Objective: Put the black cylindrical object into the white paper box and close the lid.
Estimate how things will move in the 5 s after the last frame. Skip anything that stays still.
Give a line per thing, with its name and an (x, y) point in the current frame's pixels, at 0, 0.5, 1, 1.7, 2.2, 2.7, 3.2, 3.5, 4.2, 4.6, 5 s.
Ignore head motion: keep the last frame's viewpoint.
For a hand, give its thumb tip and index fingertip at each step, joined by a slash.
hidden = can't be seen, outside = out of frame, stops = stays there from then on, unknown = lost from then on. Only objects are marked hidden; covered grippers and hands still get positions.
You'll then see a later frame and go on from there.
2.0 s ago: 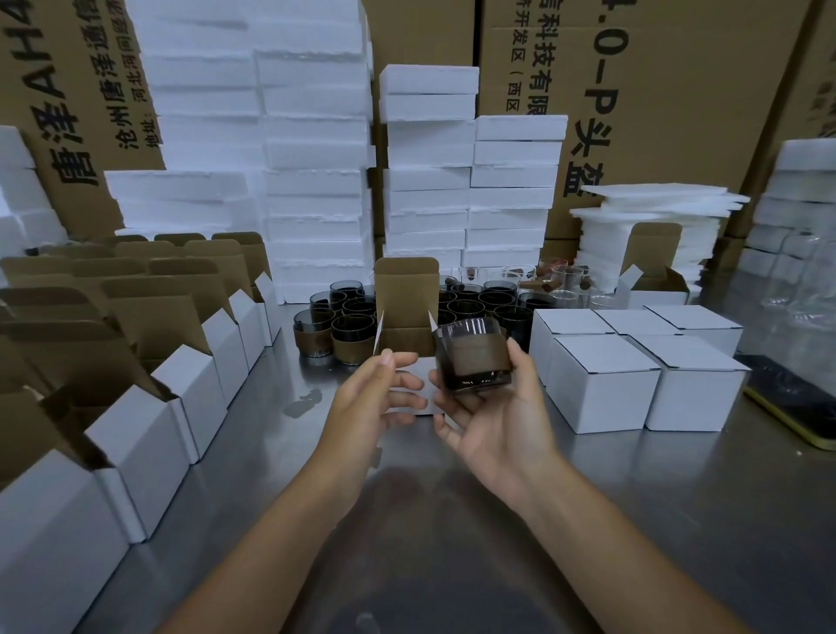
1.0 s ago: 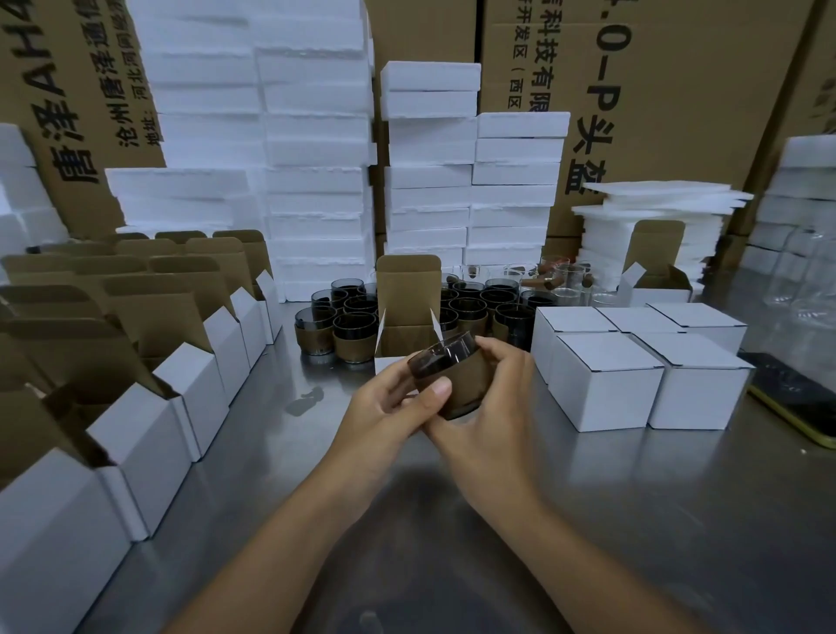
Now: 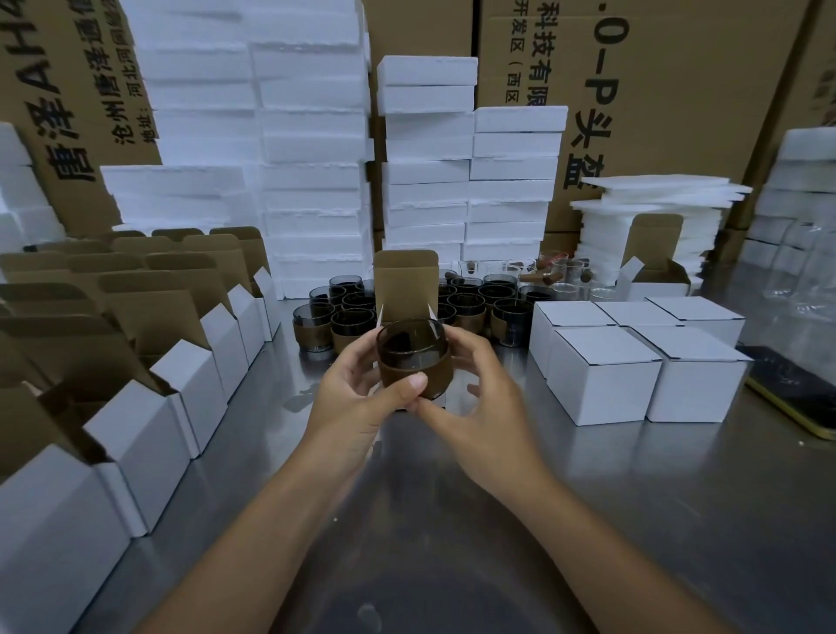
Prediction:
dark glass cup with brown sleeve: (414, 358) (424, 366) (434, 365) (439, 357) (437, 365) (447, 363) (448, 352) (445, 347) (457, 327) (470, 327) (454, 335)
white paper box with lid: (405, 342) (405, 342) (405, 342) (405, 342) (405, 342) (405, 342) (405, 342) (405, 376) (456, 411) (452, 416) (440, 417)
left hand: (423, 382)/(397, 329) (446, 398)/(412, 341) (453, 407)/(423, 331) (403, 355)/(414, 317) (423, 367)/(418, 331) (438, 383)/(418, 320) (398, 389)/(386, 329) (396, 385)/(399, 349) (443, 393)/(465, 360) (446, 392)/(455, 364) (429, 376)/(401, 334)
right hand: (402, 397)/(432, 327) (412, 405)/(434, 339) (430, 403)/(442, 330) (438, 352)/(440, 341) (453, 334)/(423, 370) (452, 348)/(428, 347) (424, 380)/(457, 329) (415, 384)/(458, 313) (435, 352)/(463, 300) (453, 336)/(470, 298) (428, 362)/(458, 299)

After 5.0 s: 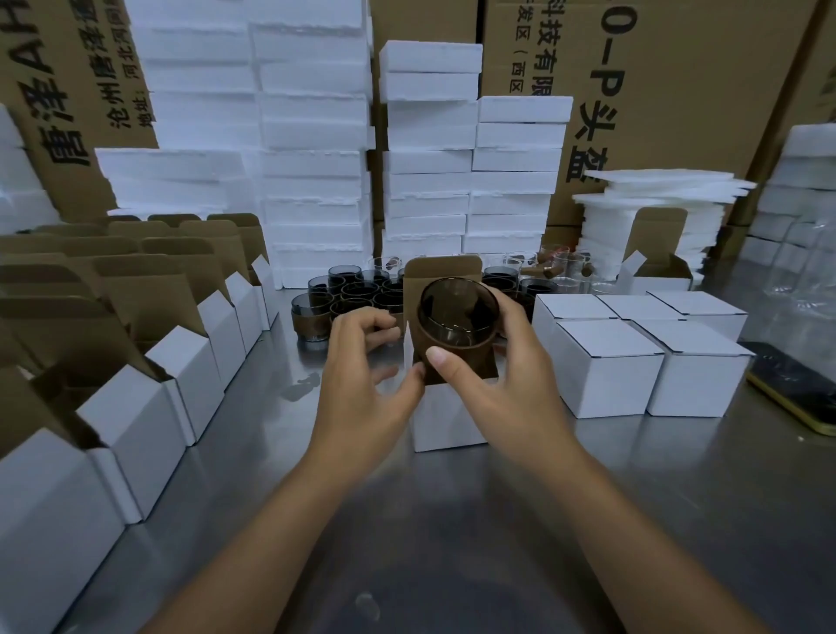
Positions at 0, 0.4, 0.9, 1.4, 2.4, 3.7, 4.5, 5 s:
dark glass cup with brown sleeve: (456, 324) (462, 321) (462, 323) (448, 343) (447, 374) hidden hidden hidden
left hand: (429, 366)/(402, 322) (425, 360)/(423, 309) (417, 364)/(417, 329) (415, 364)/(413, 326) (421, 349)/(440, 363) (418, 363)/(417, 338) (426, 372)/(413, 333) (417, 367)/(418, 335)
right hand: (429, 351)/(461, 288) (431, 344)/(469, 291) (434, 339)/(466, 294) (426, 374)/(460, 362) (461, 349)/(477, 325) (435, 385)/(434, 344) (439, 361)/(439, 342) (461, 354)/(444, 331)

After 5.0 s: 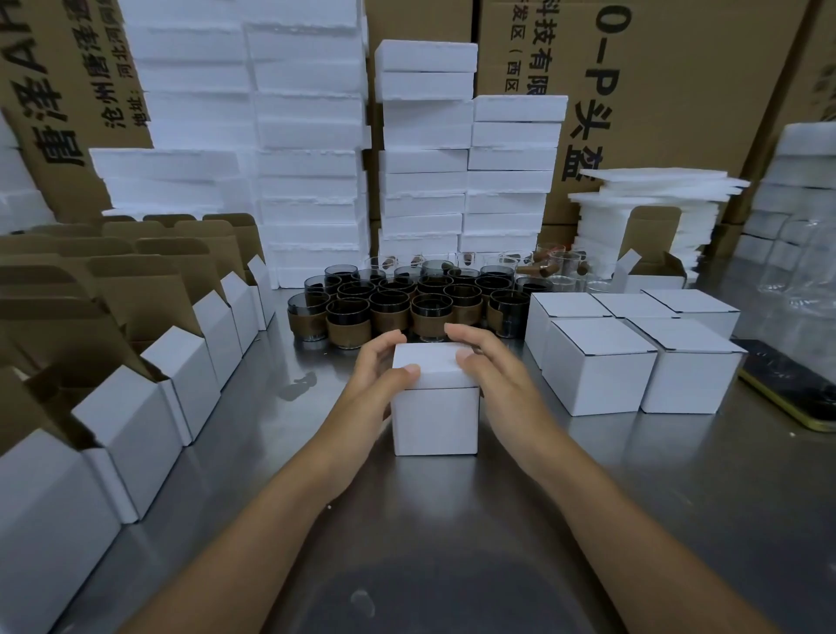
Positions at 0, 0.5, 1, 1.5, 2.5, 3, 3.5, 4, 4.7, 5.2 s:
white paper box with lid: (435, 399) (434, 399) (433, 398) (433, 393) (603, 293) (817, 336) (757, 348) (743, 353) stops
left hand: (413, 366)/(414, 334) (416, 372)/(407, 330) (413, 382)/(401, 328) (407, 363)/(395, 329) (379, 342)/(383, 335) (396, 354)/(398, 340) (406, 353)/(410, 341) (411, 353)/(419, 343) (407, 373)/(414, 356) (433, 386)/(422, 365)
right hand: (456, 352)/(439, 329) (451, 351)/(456, 315) (447, 365)/(457, 318) (455, 349)/(449, 344) (571, 299)/(621, 241) (773, 330)/(834, 292) (718, 325)/(759, 307) (694, 321)/(736, 310) (614, 256)/(625, 244) (609, 265)/(618, 273)

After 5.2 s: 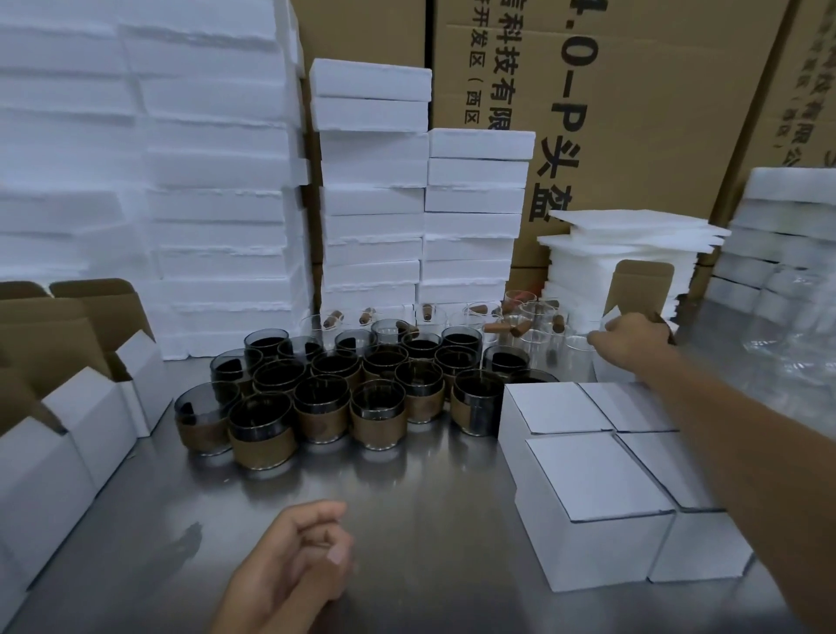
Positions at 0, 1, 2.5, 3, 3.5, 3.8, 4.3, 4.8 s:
white paper box with lid: (632, 359) (350, 513) (342, 505) (330, 522) (326, 533) (321, 556) stops
dark glass cup with brown sleeve: (478, 403) (478, 403) (478, 403) (439, 439) (430, 504) (398, 534) (373, 527) (422, 486)
left hand: (372, 562)/(358, 517) (361, 568)/(288, 448) (338, 523)/(281, 436) (335, 523)/(310, 464) (291, 533)/(269, 465) outside/(383, 552) (350, 611)/(362, 524) (313, 549)/(357, 524)
right hand: (594, 333)/(603, 340) (290, 559)/(323, 442) (392, 459)/(384, 396) (404, 460)/(441, 443) (403, 561)/(447, 466) (388, 592)/(372, 527) (359, 574)/(388, 538) (456, 505)/(389, 517)

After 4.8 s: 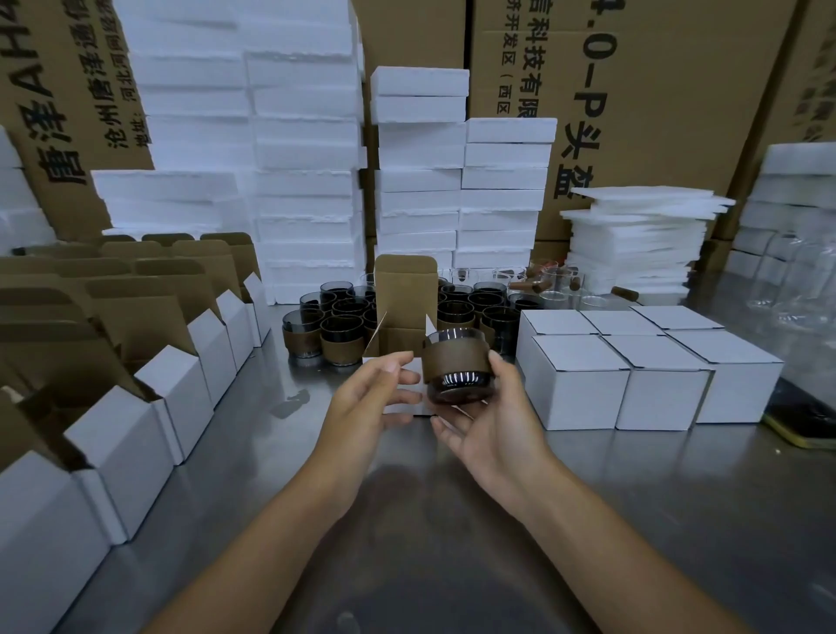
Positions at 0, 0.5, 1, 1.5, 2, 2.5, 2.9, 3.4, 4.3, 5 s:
dark glass cup with brown sleeve: (457, 366) (475, 360) (450, 371) (449, 379) (443, 376) (441, 377) (443, 379) (446, 367) (448, 362) (456, 358)
left hand: (395, 361)/(419, 356) (380, 361)/(410, 362) (403, 364)/(426, 359) (407, 367)/(439, 361) (411, 368)/(430, 343) (427, 397)/(410, 341) (432, 399)/(415, 342) (413, 373)/(422, 357) (417, 376)/(418, 343) (389, 379)/(381, 336)
right hand: (479, 354)/(437, 363) (486, 350)/(432, 362) (438, 374)/(433, 354) (403, 405)/(460, 346) (403, 406)/(454, 345) (421, 409)/(446, 340) (421, 410)/(447, 341) (440, 360)/(430, 362) (451, 363)/(433, 358) (422, 385)/(462, 337)

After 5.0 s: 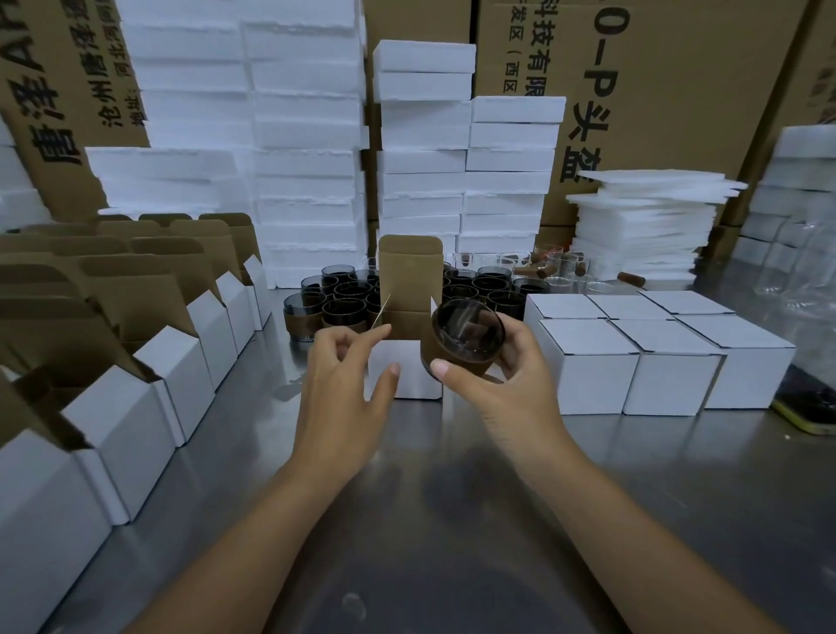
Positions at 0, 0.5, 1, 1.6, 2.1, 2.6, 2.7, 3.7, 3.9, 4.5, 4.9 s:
white paper box with lid: (406, 353) (412, 370) (455, 405) (454, 405) (445, 398) (449, 400) (448, 401) (440, 401) stops
dark glass cup with brown sleeve: (462, 340) (452, 330) (475, 322) (460, 328) (444, 344) (450, 370) (450, 370) hidden hidden hidden hidden
left hand: (393, 361)/(385, 318) (408, 375)/(411, 341) (454, 390)/(465, 369) (429, 366)/(422, 324) (406, 358)/(413, 315) (413, 357)/(424, 318) (417, 350)/(430, 324) (368, 335)/(417, 336) (377, 337)/(419, 342) (422, 372)/(424, 351) (422, 363)/(420, 346)
right hand: (428, 367)/(469, 318) (422, 363)/(455, 307) (462, 329)/(467, 295) (434, 358)/(477, 273) (437, 375)/(449, 363) (489, 322)/(480, 302) (483, 332)/(493, 313) (482, 342)/(456, 344) (439, 356)/(436, 343) (440, 370)/(441, 337) (452, 354)/(439, 341)

